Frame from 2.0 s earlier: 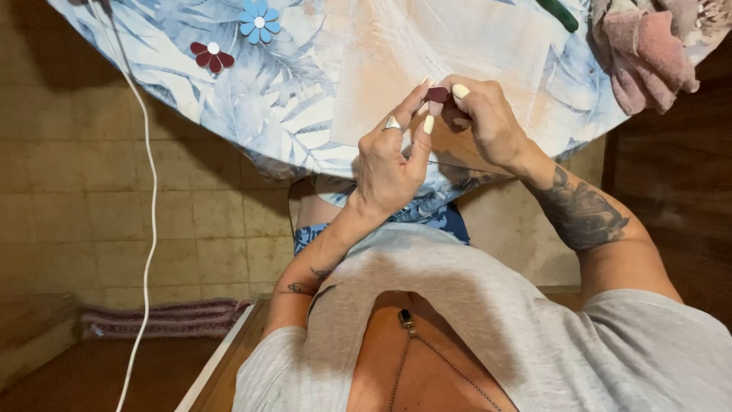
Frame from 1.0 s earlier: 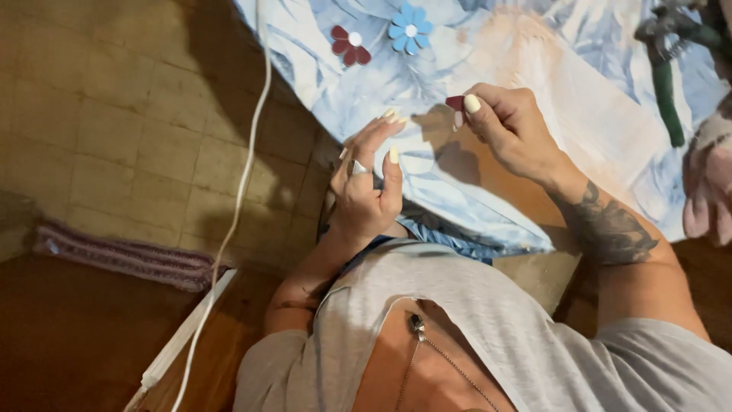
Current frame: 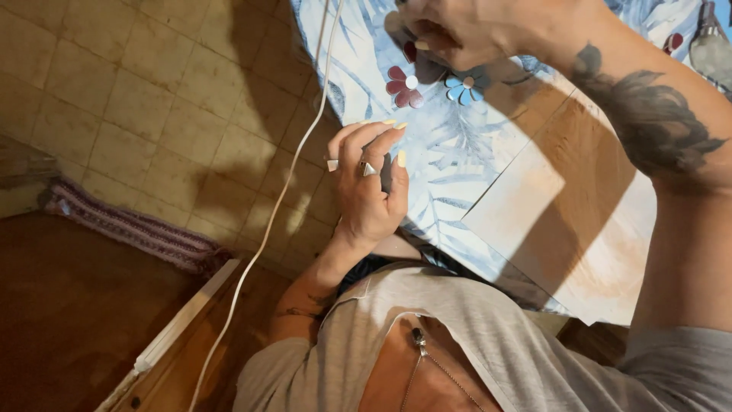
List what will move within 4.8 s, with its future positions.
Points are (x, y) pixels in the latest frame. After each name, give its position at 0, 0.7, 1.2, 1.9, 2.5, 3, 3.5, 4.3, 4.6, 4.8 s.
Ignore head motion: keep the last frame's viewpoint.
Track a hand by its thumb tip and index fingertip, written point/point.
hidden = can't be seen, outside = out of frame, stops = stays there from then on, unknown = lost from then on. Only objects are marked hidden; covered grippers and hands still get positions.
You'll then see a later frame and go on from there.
maroon petal-shaped tile: (411, 50) (405, 62) stops
maroon petal-shaped tile: (676, 41) (676, 41) (676, 41) (676, 41) hidden hidden (613, 231) hidden hidden hidden
left hand: (396, 154)/(401, 130) (391, 153)/(396, 129) (393, 151)/(397, 128) (430, 175)/(441, 152) (529, 223)/(554, 211) (579, 233)/(605, 218) (645, 263)/(671, 250) (565, 294)/(592, 269) (556, 290)/(577, 266) (552, 288)/(576, 263)
right hand: (430, 43)/(431, 39) (422, 65)/(407, 45) (421, 69)/(405, 45) (510, 118)/(502, 94) unknown

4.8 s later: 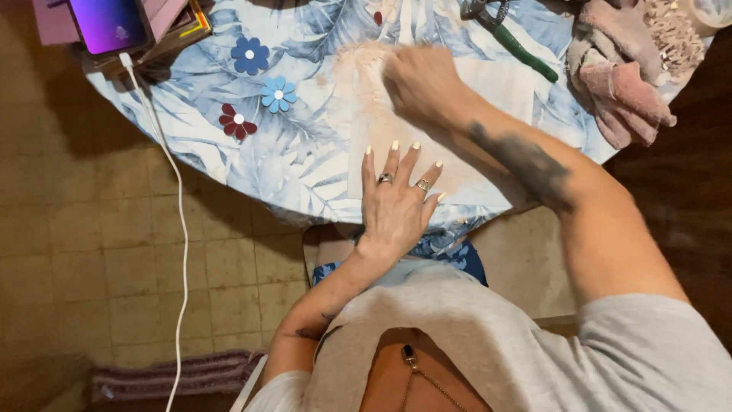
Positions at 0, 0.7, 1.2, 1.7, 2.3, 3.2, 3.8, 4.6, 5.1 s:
left hand: (439, 196)/(439, 165) (441, 195)/(440, 167) (438, 194)/(438, 166) (440, 197)/(440, 171) (470, 168)/(479, 151) (452, 204)/(445, 171) (450, 210)/(443, 172) (457, 219)/(443, 173) (456, 225)/(441, 176)
right hand: (396, 76)/(411, 91) (381, 81)/(392, 82) (446, 136)/(455, 138) (517, 167)/(523, 164) (484, 154)/(491, 174) (477, 164)/(489, 162) (481, 169)/(493, 169) (460, 153)/(474, 154) (495, 162)/(504, 160)

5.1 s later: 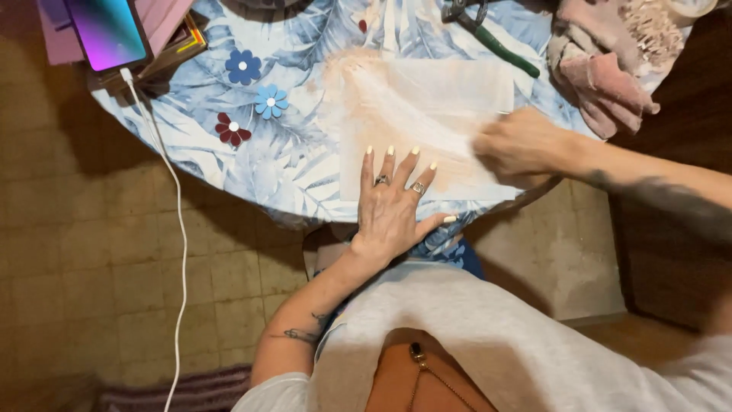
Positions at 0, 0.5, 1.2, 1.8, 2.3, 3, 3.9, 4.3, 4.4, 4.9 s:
maroon petal-shaped tile: hidden (456, 138) (447, 144) (440, 146) hidden hidden hidden (450, 123) hidden hidden
left hand: (449, 216)/(432, 169) (440, 156)/(453, 125) (438, 156)/(443, 135) (439, 155)/(438, 139) (423, 182)/(420, 156) (416, 188)/(415, 160) stops
right hand: (486, 155)/(495, 153) (458, 127)/(465, 160) (447, 130)/(448, 156) (443, 136)/(442, 163) (473, 153)/(489, 155) (451, 143)/(468, 151) (485, 120)/(502, 125) (453, 121)/(471, 136) (457, 133)/(469, 134) (398, 112)/(412, 118)

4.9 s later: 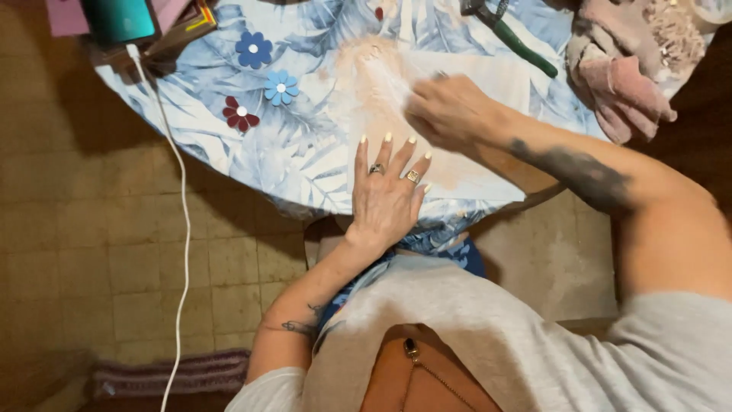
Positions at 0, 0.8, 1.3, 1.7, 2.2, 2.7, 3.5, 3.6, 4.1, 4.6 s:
left hand: (424, 185)/(429, 156) (425, 186)/(430, 157) (434, 176)/(434, 151) (460, 153)/(468, 125) (451, 162)/(452, 139) (432, 182)/(434, 160) (445, 156)/(444, 131) (447, 153)/(447, 139) (435, 174)/(435, 150) (432, 179)/(432, 154)
right hand: (414, 107)/(427, 114) (383, 78)/(405, 88) (507, 122)/(516, 126) (465, 134)/(473, 154) (468, 144)/(475, 148) (369, 74)/(393, 82) (453, 136)/(462, 148) (457, 134)/(464, 148) (499, 149)/(506, 144) (391, 87)/(412, 91)

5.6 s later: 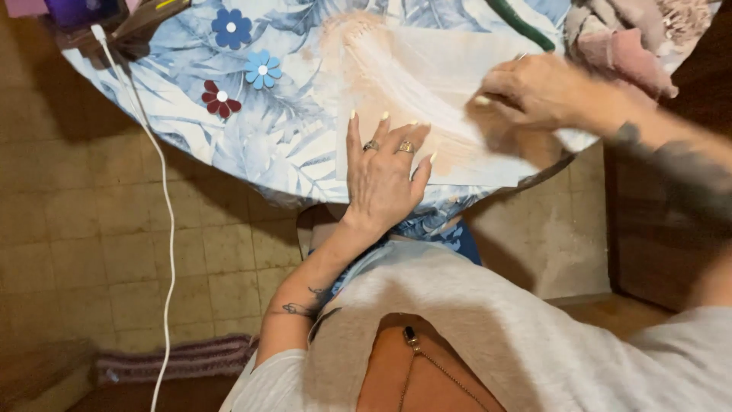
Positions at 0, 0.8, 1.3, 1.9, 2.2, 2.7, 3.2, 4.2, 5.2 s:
left hand: (430, 160)/(428, 130) (439, 159)/(434, 124) (428, 170)/(424, 139) (426, 174)/(424, 141) (428, 174)/(425, 140) (443, 145)/(448, 123) (449, 143)/(454, 123) (421, 168)/(423, 143) (428, 153)/(434, 109)
right hand: (489, 105)/(493, 107) (487, 127)/(500, 130) (376, 58)/(389, 65) (379, 52)/(386, 52) (509, 120)/(506, 121) (454, 119)/(457, 137) (455, 125)/(458, 141) (482, 135)/(494, 143) (444, 123)/(439, 140)

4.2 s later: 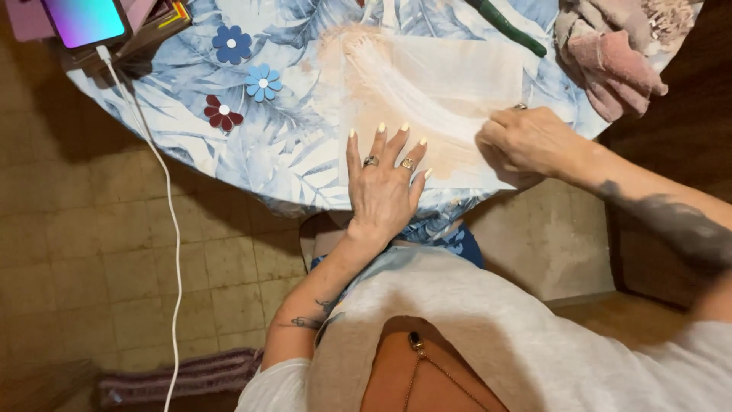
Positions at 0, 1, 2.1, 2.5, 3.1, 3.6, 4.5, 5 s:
left hand: (424, 170)/(424, 144) (431, 154)/(435, 110) (394, 164)/(409, 143) (393, 166)/(409, 144) (435, 131)/(449, 110) (439, 144)/(453, 113) (441, 141)/(455, 118) (433, 146)/(433, 128)
right hand: (482, 134)/(495, 141) (445, 123)/(440, 141) (406, 106)/(412, 113) (457, 118)/(462, 117) (442, 126)/(439, 143) (448, 127)/(447, 149) (452, 136)/(450, 153) (442, 121)/(445, 135)

